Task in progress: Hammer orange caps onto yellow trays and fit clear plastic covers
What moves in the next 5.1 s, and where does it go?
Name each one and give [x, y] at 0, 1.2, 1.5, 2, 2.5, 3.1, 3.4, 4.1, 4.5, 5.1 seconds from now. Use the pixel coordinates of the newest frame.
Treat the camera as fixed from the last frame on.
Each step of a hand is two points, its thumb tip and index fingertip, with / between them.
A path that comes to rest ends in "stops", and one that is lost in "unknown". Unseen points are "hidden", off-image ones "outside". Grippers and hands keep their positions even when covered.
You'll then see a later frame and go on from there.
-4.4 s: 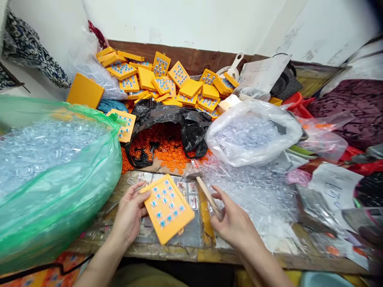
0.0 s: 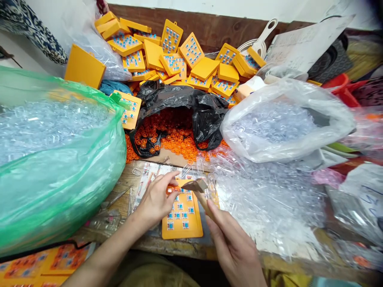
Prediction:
wooden-handled hammer: [209, 212] [229, 210] [230, 209] [221, 211] [223, 214] [213, 211] [214, 212] [226, 213] [216, 212] [233, 213]
left hand: [175, 191]/[180, 174] [178, 147]/[184, 146] [179, 152]/[182, 141] [176, 159]/[179, 160] [182, 180]/[188, 164] [183, 191]/[185, 169] [183, 186]/[184, 168] [184, 170]/[189, 167] [190, 192]/[195, 170] [188, 166]/[192, 164]
right hand: [214, 225]/[210, 201] [226, 218]/[227, 196] [225, 215]/[227, 195] [220, 219]/[222, 198] [222, 223]/[225, 203] [218, 224]/[210, 201] [217, 220]/[211, 198] [223, 219]/[224, 198] [221, 225]/[214, 201] [231, 221]/[232, 200]

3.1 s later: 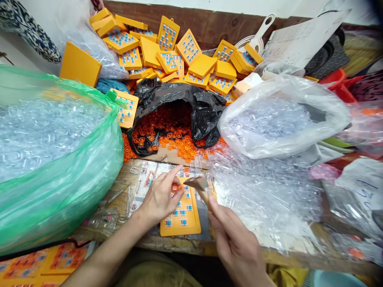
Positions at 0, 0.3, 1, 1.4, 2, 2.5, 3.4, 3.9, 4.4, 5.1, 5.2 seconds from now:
wooden-handled hammer: [211, 207] [211, 208] [223, 208] [214, 208] [230, 209] [223, 208] [219, 221] [215, 221] [221, 217] [218, 222] [214, 221]
left hand: [181, 189]/[183, 167] [181, 184]/[181, 165] [182, 168]/[187, 165] [188, 189]/[192, 167] [186, 164]/[190, 161] [178, 157]/[181, 160] [180, 180]/[187, 169] [186, 196]/[194, 177] [188, 196]/[196, 172] [190, 197]/[191, 170] [189, 197]/[190, 170]
right hand: [215, 220]/[207, 197] [214, 216]/[208, 195] [220, 215]/[221, 194] [218, 221]/[211, 197] [228, 217]/[229, 196] [220, 216]/[220, 195] [218, 231]/[219, 212] [219, 233]/[214, 213] [219, 228]/[220, 208] [218, 234]/[216, 214] [217, 234]/[213, 213]

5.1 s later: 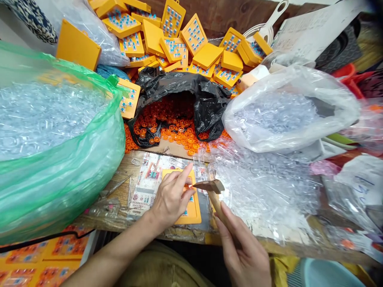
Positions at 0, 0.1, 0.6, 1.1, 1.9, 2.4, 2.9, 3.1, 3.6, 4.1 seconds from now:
wooden-handled hammer: [220, 212] [216, 212] [221, 210] [235, 212] [217, 218] [220, 216] [229, 213] [226, 215] [197, 226] [219, 217]
left hand: [192, 188]/[195, 161] [191, 189]/[194, 161] [190, 184]/[191, 162] [182, 146]/[185, 146] [178, 198]/[183, 185] [177, 175]/[177, 165] [178, 146]/[181, 146] [178, 156]/[183, 151] [169, 204]/[173, 186] [159, 153]/[163, 151]
right hand: [219, 224]/[219, 205] [218, 224]/[216, 203] [224, 223]/[222, 200] [231, 223]/[235, 204] [218, 232]/[218, 211] [219, 229]/[219, 207] [227, 225]/[233, 204] [225, 228]/[230, 208] [208, 240]/[198, 219] [219, 231]/[223, 210]

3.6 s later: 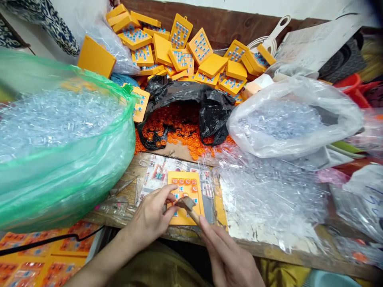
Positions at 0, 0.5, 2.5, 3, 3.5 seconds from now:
wooden-handled hammer: [202, 226] [224, 217] [233, 220] [226, 224] [219, 228]
left hand: [175, 204]/[179, 187] [166, 155]/[170, 154] [187, 150]/[187, 149] [188, 208]/[197, 193] [186, 206]/[194, 190]
right hand: [213, 242]/[204, 218] [224, 232]/[228, 210] [230, 234]/[235, 213] unknown

